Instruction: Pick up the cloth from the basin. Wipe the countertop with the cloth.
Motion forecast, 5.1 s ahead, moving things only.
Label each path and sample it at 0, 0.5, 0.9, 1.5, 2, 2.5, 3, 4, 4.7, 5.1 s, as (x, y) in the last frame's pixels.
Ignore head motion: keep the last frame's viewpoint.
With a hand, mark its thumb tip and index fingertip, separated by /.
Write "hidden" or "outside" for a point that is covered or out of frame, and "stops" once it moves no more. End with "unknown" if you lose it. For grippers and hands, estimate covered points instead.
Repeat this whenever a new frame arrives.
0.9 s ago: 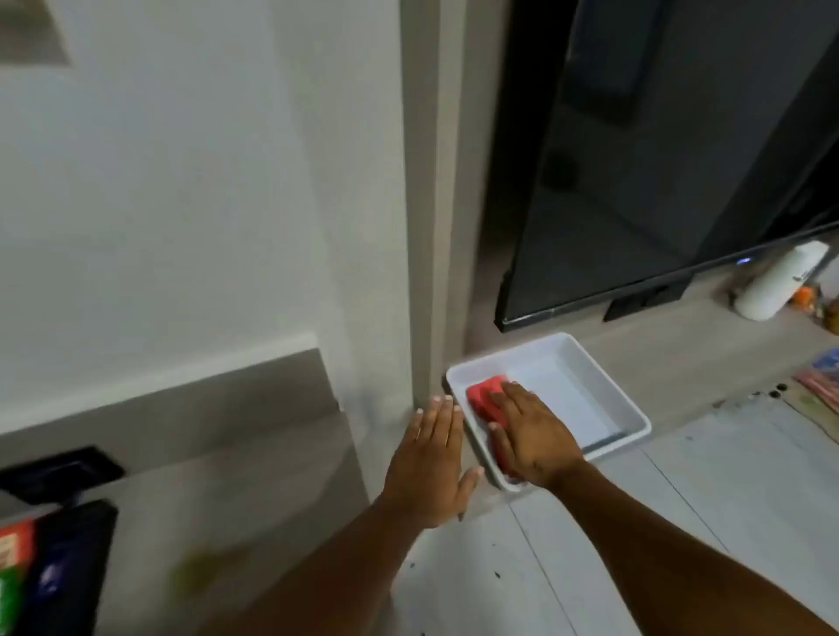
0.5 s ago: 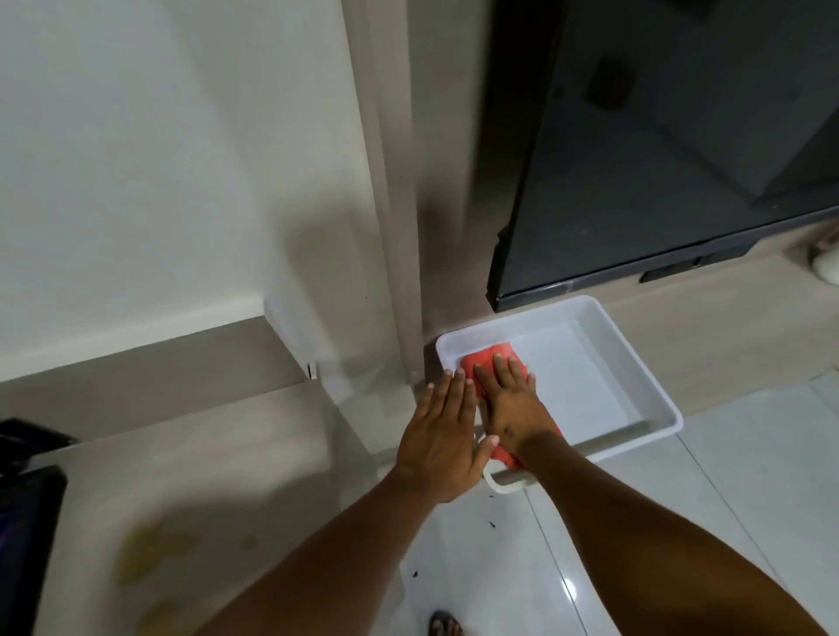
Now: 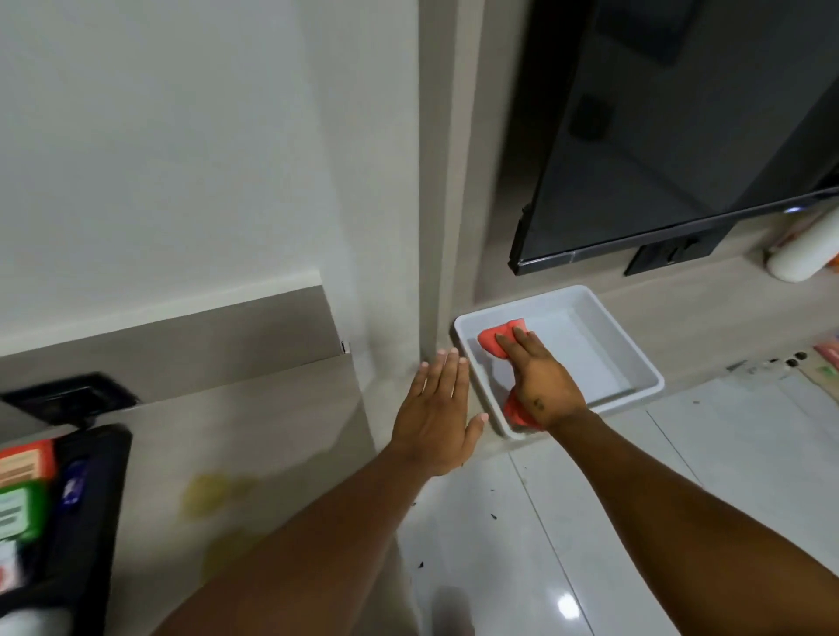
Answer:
red cloth: (511, 367) (340, 604) outside (313, 514) (285, 460) (279, 421) (219, 427) (210, 491) (203, 626) outside
left hand: (481, 414)/(460, 362) (291, 628)/(270, 536) outside outside outside outside outside outside outside outside
right hand: (499, 397)/(498, 330) (356, 575)/(348, 517) outside/(338, 576) (287, 505)/(291, 472) (261, 456)/(256, 435) (248, 421)/(251, 397) (199, 431)/(193, 414) (191, 504)/(176, 495) outside/(164, 627) outside/(168, 612)

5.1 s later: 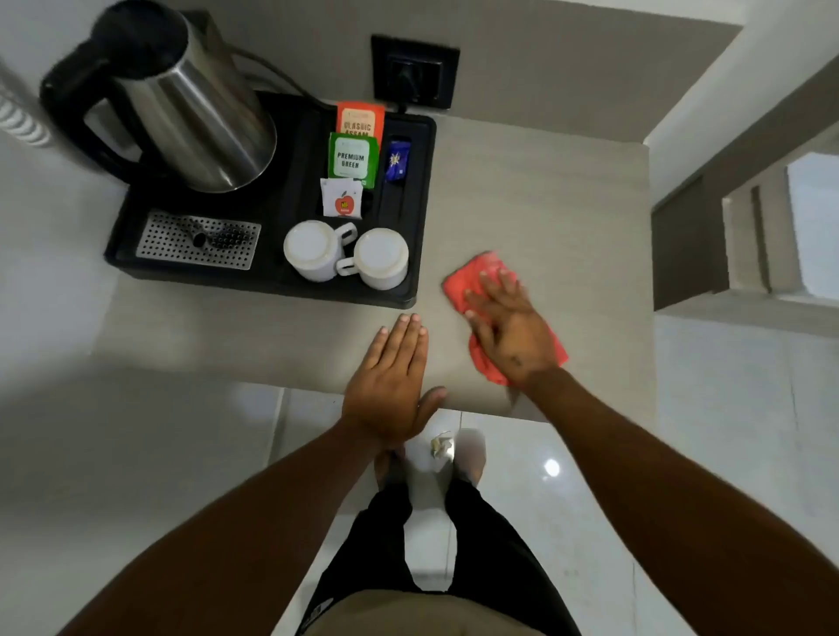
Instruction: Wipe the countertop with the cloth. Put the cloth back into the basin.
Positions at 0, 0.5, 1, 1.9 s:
red cloth: (498, 319) (547, 353) (664, 327) (797, 232)
left hand: (442, 385)/(418, 329) (458, 383)/(445, 323) (606, 335)/(593, 270) (802, 242)/(794, 192)
right hand: (476, 313)/(471, 287) (511, 341)/(522, 314) (655, 315)/(677, 277) (800, 215)/(799, 202)

